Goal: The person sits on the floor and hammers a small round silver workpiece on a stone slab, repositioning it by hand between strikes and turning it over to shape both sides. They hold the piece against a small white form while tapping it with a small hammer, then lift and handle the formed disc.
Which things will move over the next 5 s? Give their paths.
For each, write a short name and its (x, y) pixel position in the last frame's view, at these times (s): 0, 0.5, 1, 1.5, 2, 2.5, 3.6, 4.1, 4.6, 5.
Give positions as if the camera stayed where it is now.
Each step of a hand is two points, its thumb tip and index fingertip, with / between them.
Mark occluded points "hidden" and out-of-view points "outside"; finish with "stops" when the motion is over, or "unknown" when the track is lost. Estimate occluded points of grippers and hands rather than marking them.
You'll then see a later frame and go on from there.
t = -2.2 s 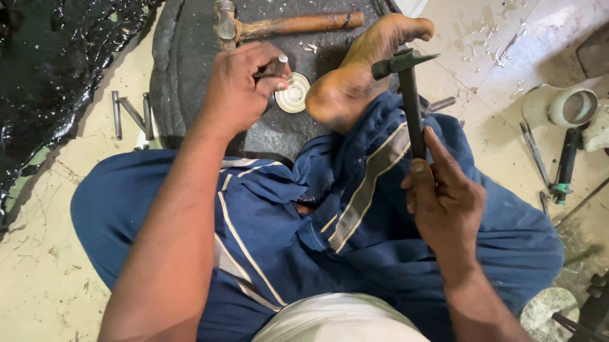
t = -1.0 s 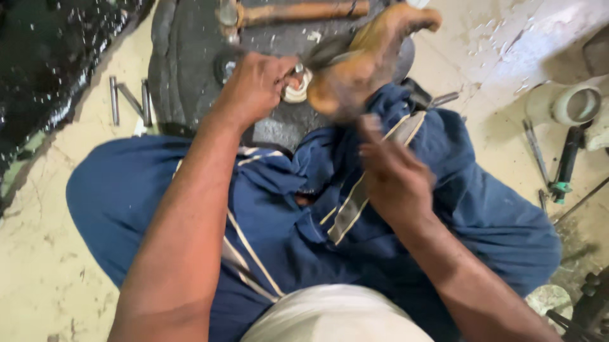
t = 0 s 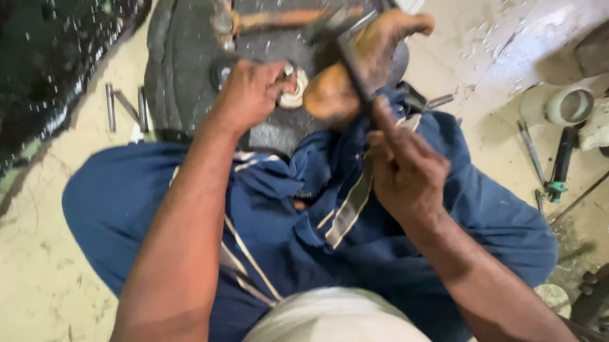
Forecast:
small dark-handled cross-peen hammer: (356, 76) (347, 76) (333, 80) (375, 53) (326, 83) (377, 75) (388, 102) (382, 97) (371, 93) (357, 96)
small steel punch: (287, 73) (287, 73) (283, 70) (282, 69) (282, 70) (274, 39) (279, 49) (294, 74) (291, 69) (294, 79)
left hand: (290, 82)/(288, 76) (292, 85)/(288, 79) (290, 84)/(288, 77) (291, 81)/(286, 77) (291, 78)/(286, 76) (274, 54)/(269, 43) (287, 66)/(284, 49) (296, 80)/(301, 74) (293, 76)/(291, 69) (281, 80)/(294, 72)
right hand: (372, 140)/(368, 109) (370, 136)/(366, 98) (363, 136)/(357, 97) (387, 117)/(399, 84) (359, 126)/(355, 87) (390, 134)/(399, 99) (398, 160)/(406, 126) (394, 156)/(402, 121) (390, 150)/(394, 115) (378, 149)/(384, 116)

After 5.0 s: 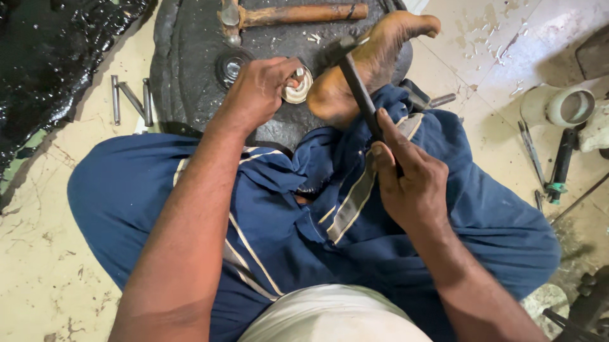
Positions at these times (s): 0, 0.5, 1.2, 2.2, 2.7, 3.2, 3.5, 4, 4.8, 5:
small dark-handled cross-peen hammer: (361, 93) (384, 76) (331, 89) (339, 78) (338, 59) (364, 79) (391, 102) (389, 109) (392, 103) (374, 102)
small steel punch: (298, 76) (295, 71) (289, 70) (287, 64) (287, 63) (253, 23) hidden hidden (296, 71) (296, 71)
left hand: (285, 77)/(298, 69) (288, 76)/(294, 67) (290, 73)/(292, 69) (289, 73)/(292, 73) (290, 71)/(290, 72) (270, 48)/(272, 38) (291, 64)/(287, 67) (297, 67)/(297, 71) (299, 78)/(303, 73) (299, 78)/(304, 72)
right hand: (381, 146)/(388, 113) (379, 135)/(385, 100) (372, 136)/(365, 109) (364, 122)/(357, 90) (368, 118)/(360, 79) (382, 136)/(386, 103) (404, 157)/(411, 127) (402, 165)/(408, 132) (402, 162)/(410, 128) (393, 155)/(399, 122)

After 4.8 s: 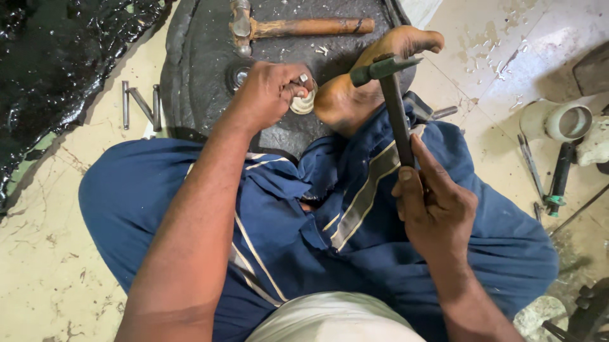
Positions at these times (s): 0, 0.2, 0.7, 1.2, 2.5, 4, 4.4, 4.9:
small dark-handled cross-peen hammer: (396, 114) (379, 113) (361, 105) (339, 97) (349, 71) (372, 72) (343, 84) (390, 103)
left hand: (305, 87)/(309, 83) (305, 88)/(310, 82) (302, 86)/(304, 76) (304, 87)/(303, 79) (299, 84)/(300, 82) (298, 85)/(298, 82) (296, 76)/(292, 76) (305, 70)/(295, 74)
right hand: (405, 172)/(414, 139) (396, 165)/(403, 133) (379, 154)/(383, 126) (376, 145)/(375, 109) (373, 129)/(368, 93) (379, 129)/(382, 92) (374, 132)/(374, 96) (403, 157)/(412, 126)

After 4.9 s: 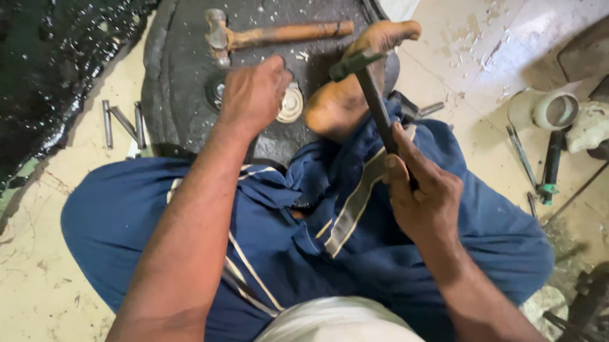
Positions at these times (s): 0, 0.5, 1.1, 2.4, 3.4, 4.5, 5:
small dark-handled cross-peen hammer: (375, 105) (379, 109) (376, 108) (324, 99) (344, 70) (376, 105) (383, 111)
small steel punch: (285, 84) (294, 87) (283, 82) (281, 85) (280, 80) (214, 81) (248, 81)
left hand: (289, 75)/(280, 80) (286, 77)/(301, 71) (288, 91)/(293, 82) (286, 93)/(284, 82) (284, 91)/(284, 86) (278, 75)/(272, 82) (286, 85)/(291, 84)
right hand: (392, 158)/(398, 127) (395, 167)/(402, 133) (394, 166)/(399, 132) (364, 145)/(359, 110) (363, 130)/(358, 96) (396, 160)/(402, 129) (398, 167)/(404, 135)

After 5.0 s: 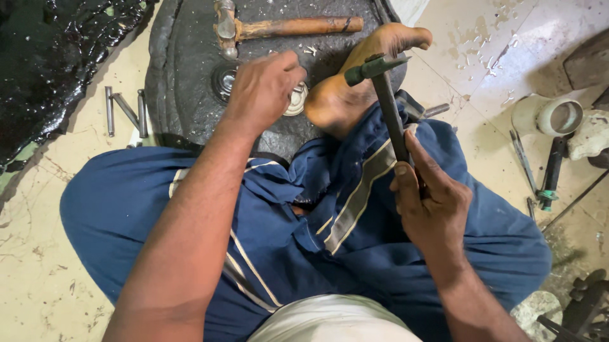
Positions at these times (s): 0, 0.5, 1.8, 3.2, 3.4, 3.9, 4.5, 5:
small dark-handled cross-peen hammer: (389, 109) (395, 108) (340, 105) (335, 89) (327, 92) (346, 66) (322, 77) (341, 145)
small steel punch: (253, 74) (288, 76) (288, 88) (283, 78) (283, 79) (282, 75) (279, 75) (246, 55)
left hand: (291, 80)/(297, 79) (293, 84)/(297, 77) (278, 88)/(292, 81) (283, 83)/(286, 82) (286, 83)/(286, 83) (285, 81)/(285, 81) (282, 82)/(283, 85) (260, 67)/(265, 54)
right hand: (402, 167)/(409, 135) (404, 166)/(414, 133) (368, 156)/(367, 128) (365, 138)/(365, 107) (361, 136)/(360, 99) (366, 127)/(361, 92) (361, 128)/(352, 88) (366, 190)/(364, 158)

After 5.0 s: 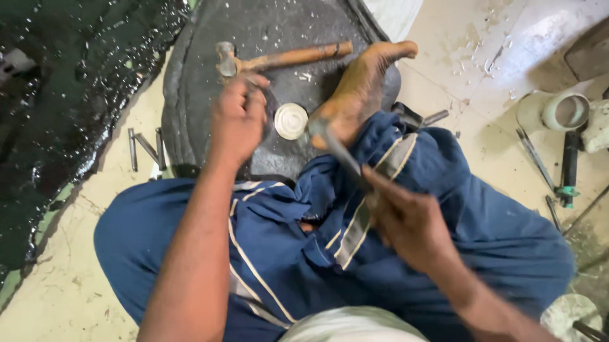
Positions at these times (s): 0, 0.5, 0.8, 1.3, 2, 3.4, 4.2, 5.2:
small dark-handled cross-peen hammer: (344, 160) (346, 202) (338, 205) (340, 207) (343, 202) (352, 188) (352, 187) (340, 100)
small steel punch: (249, 86) (282, 124) (286, 124) (259, 93) (277, 104) (260, 98) (278, 109) (283, 105)
left hand: (263, 96)/(266, 83) (291, 145)/(296, 86) (296, 142)/(290, 107) (267, 106)/(262, 86) (285, 111)/(286, 103) (273, 100)/(273, 97) (286, 109)/(287, 104) (285, 108)/(286, 102)
right hand: (373, 201)/(369, 170) (371, 241)/(364, 215) (363, 239)/(354, 215) (361, 238)/(353, 215) (365, 237)/(360, 211) (374, 229)/(370, 198) (374, 229)/(371, 197) (372, 158)/(362, 127)

